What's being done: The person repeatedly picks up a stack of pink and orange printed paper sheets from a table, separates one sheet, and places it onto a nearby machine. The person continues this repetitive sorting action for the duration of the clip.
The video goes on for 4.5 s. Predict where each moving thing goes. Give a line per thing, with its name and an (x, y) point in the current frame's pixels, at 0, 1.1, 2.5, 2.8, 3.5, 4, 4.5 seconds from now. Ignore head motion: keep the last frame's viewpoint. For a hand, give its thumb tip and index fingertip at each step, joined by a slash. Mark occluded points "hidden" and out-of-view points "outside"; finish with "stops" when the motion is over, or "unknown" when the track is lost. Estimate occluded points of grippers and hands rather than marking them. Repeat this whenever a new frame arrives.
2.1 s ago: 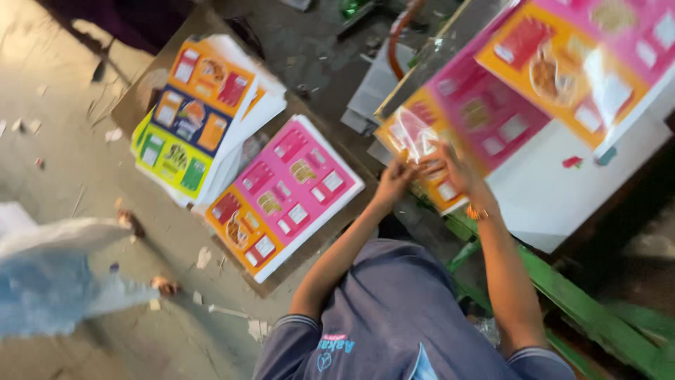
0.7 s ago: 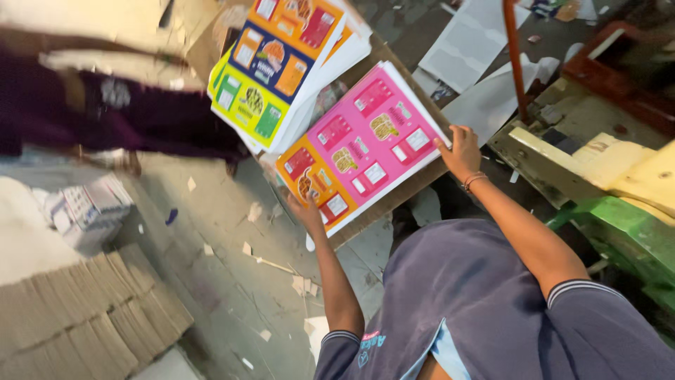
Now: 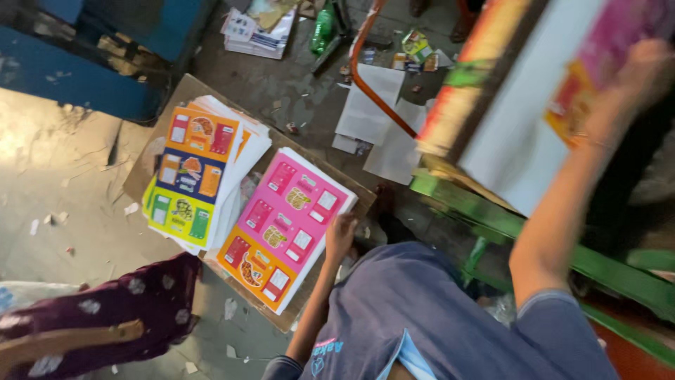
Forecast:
pink and orange printed sheet: (601, 65) (278, 228) (284, 224) (284, 224) hidden hidden hidden
pink and orange printed sheet: hidden hidden (543, 93) (410, 119) (276, 226) (282, 227) (284, 230)
left hand: (359, 217)/(353, 207) (243, 268)/(210, 282) (328, 246)/(304, 238) (379, 182)/(374, 177) (245, 285)/(236, 287) (258, 270)/(243, 279) (337, 223)/(325, 213)
right hand: (595, 55)/(614, 56) (346, 192)/(349, 182) (553, 85)/(558, 65) (454, 153)/(434, 154) (341, 188)/(346, 176) (339, 200)/(347, 183) (426, 230)/(416, 205)

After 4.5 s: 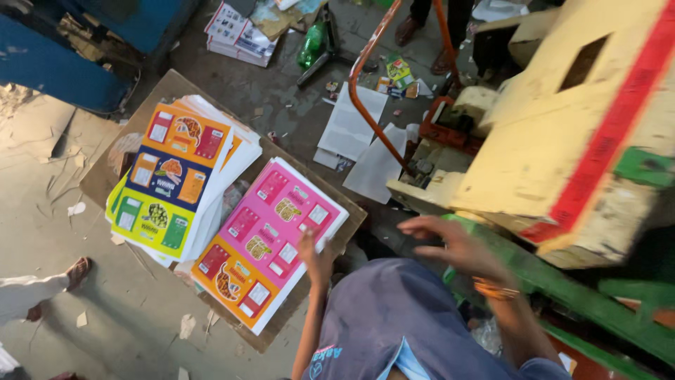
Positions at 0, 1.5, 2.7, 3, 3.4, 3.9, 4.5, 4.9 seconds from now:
pink and orange printed sheet: hidden hidden (592, 108) (447, 142) (329, 211) (265, 237) (271, 241) (264, 242)
left hand: (326, 239)/(315, 228) (210, 275)/(176, 285) (371, 216)/(365, 202) (402, 200)/(393, 190) (267, 255)/(261, 256) (232, 294)/(207, 303) (283, 318)/(256, 305) (281, 308)/(256, 299)
right hand: (427, 253)/(417, 227) (329, 204)/(333, 196) (599, 119)/(605, 111) (442, 171)/(436, 165) (411, 209)/(410, 207) (329, 203)/(334, 197) (339, 230)/(337, 201) (375, 233)/(373, 207)

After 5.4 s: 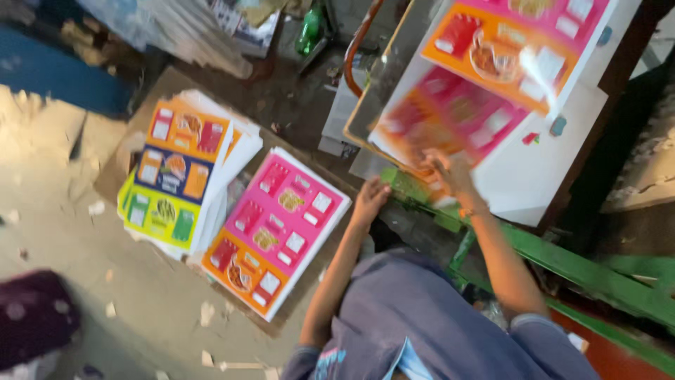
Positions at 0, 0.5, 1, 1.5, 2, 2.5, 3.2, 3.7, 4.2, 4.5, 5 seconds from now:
pink and orange printed sheet: (454, 121) (388, 161) (255, 236) (257, 233) (274, 232) (274, 232) hidden hidden hidden hidden hidden
pink and orange printed sheet: (517, 30) (517, 30) hidden hidden hidden (367, 148) (270, 226) (277, 230) stops
pink and orange printed sheet: hidden hidden hidden hidden hidden (485, 92) hidden hidden hidden (582, 123) (320, 197)
left hand: (383, 184)/(376, 171) (335, 212)/(332, 206) (245, 274)/(232, 280) (246, 277)/(224, 289) (302, 242)/(289, 235) (322, 194)/(322, 197) (196, 327)/(168, 340) (133, 352)/(103, 369) unknown
right hand: (430, 157)/(436, 146) (418, 190)/(416, 187) (330, 186)/(335, 179) (324, 191)/(328, 183) (523, 164)/(544, 142) (422, 192)/(413, 186) (332, 195)/(337, 185) (342, 201)/(350, 184) (488, 238)/(498, 209) (587, 109)/(604, 93) (428, 208)/(426, 214)

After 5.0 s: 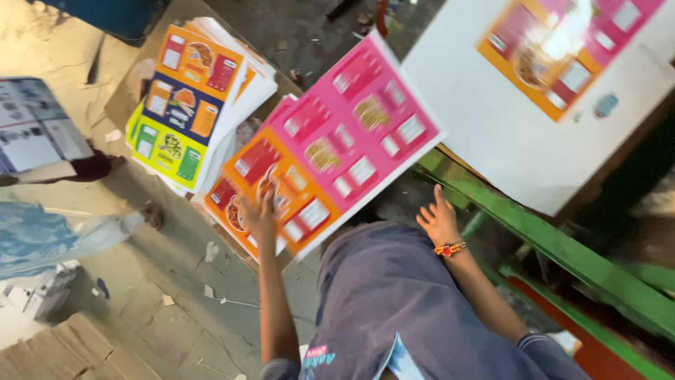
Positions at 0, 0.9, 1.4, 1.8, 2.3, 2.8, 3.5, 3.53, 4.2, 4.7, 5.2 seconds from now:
pink and orange printed sheet: (327, 153) (272, 186) (283, 196) (283, 196) (283, 196) hidden hidden hidden hidden hidden hidden
pink and orange printed sheet: (564, 42) (564, 42) (564, 42) (564, 42) (402, 114) (278, 175) (285, 179) (285, 177) (281, 181) (281, 181) hidden
pink and orange printed sheet: hidden hidden hidden hidden (595, 7) (595, 7) (595, 7) (595, 7) (595, 7) (441, 112) (283, 182)
left hand: (271, 186)/(258, 184) (241, 214)/(210, 220) (280, 205)/(250, 203) (392, 173)/(387, 159) (347, 151)/(352, 149) (226, 217)/(211, 217) (290, 251)/(255, 238) (289, 250)/(255, 238) (298, 237)/(260, 228) (381, 141)/(368, 129) (240, 228)/(218, 224)
right hand: (441, 181)/(437, 187) (334, 157)/(349, 138) (385, 190)/(386, 172) outside (450, 176)/(437, 169) (351, 144)/(359, 132) (351, 177)/(361, 142) (352, 177)/(362, 143) (648, 162)/(632, 133) (447, 164)/(439, 149) (373, 146)/(376, 139)

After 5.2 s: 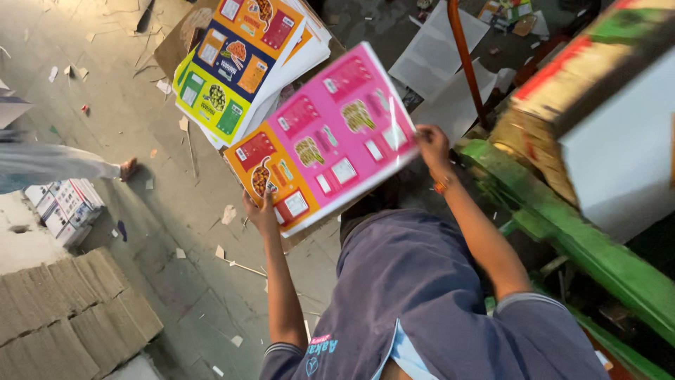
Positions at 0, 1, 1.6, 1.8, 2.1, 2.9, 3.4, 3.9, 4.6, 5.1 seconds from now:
pink and orange printed sheet: hidden hidden outside (487, 105) (356, 140) (320, 145) (348, 158) stops
pink and orange printed sheet: hidden hidden hidden outside outside hidden hidden outside (424, 119) (396, 139)
left hand: (268, 186)/(248, 180) (283, 181)/(263, 182) (466, 168)/(460, 136) (389, 136)/(389, 134) (277, 168)/(259, 159) (51, 157)/(5, 161) (20, 156)/outside (447, 175)/(452, 162) (370, 148)/(347, 129) (363, 167)/(339, 142)
right hand: (411, 128)/(415, 121) (390, 187)/(390, 167) (599, 100)/(648, 96) (491, 172)/(477, 165) (441, 138)/(444, 136) (384, 132)/(393, 126) (429, 162)/(441, 144) outside (461, 138)/(452, 135) (459, 123)/(464, 116)

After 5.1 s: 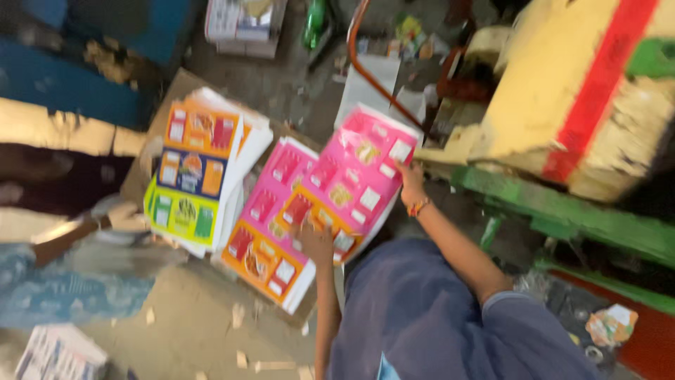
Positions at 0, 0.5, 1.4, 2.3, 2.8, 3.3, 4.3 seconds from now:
pink and orange printed sheet: (348, 185) (298, 205) (289, 223) hidden hidden hidden hidden
pink and orange printed sheet: hidden hidden (549, 35) (277, 227) stops
left hand: (332, 218)/(302, 206) (328, 241)/(322, 225) (393, 180)/(377, 165) (259, 279)/(219, 293) outside unknown
right hand: (394, 152)/(397, 144) (341, 185)/(349, 178) (469, 70)/(478, 71) (340, 177)/(344, 176) (340, 174)/(346, 172) (395, 193)/(391, 196) (427, 175)/(415, 185)

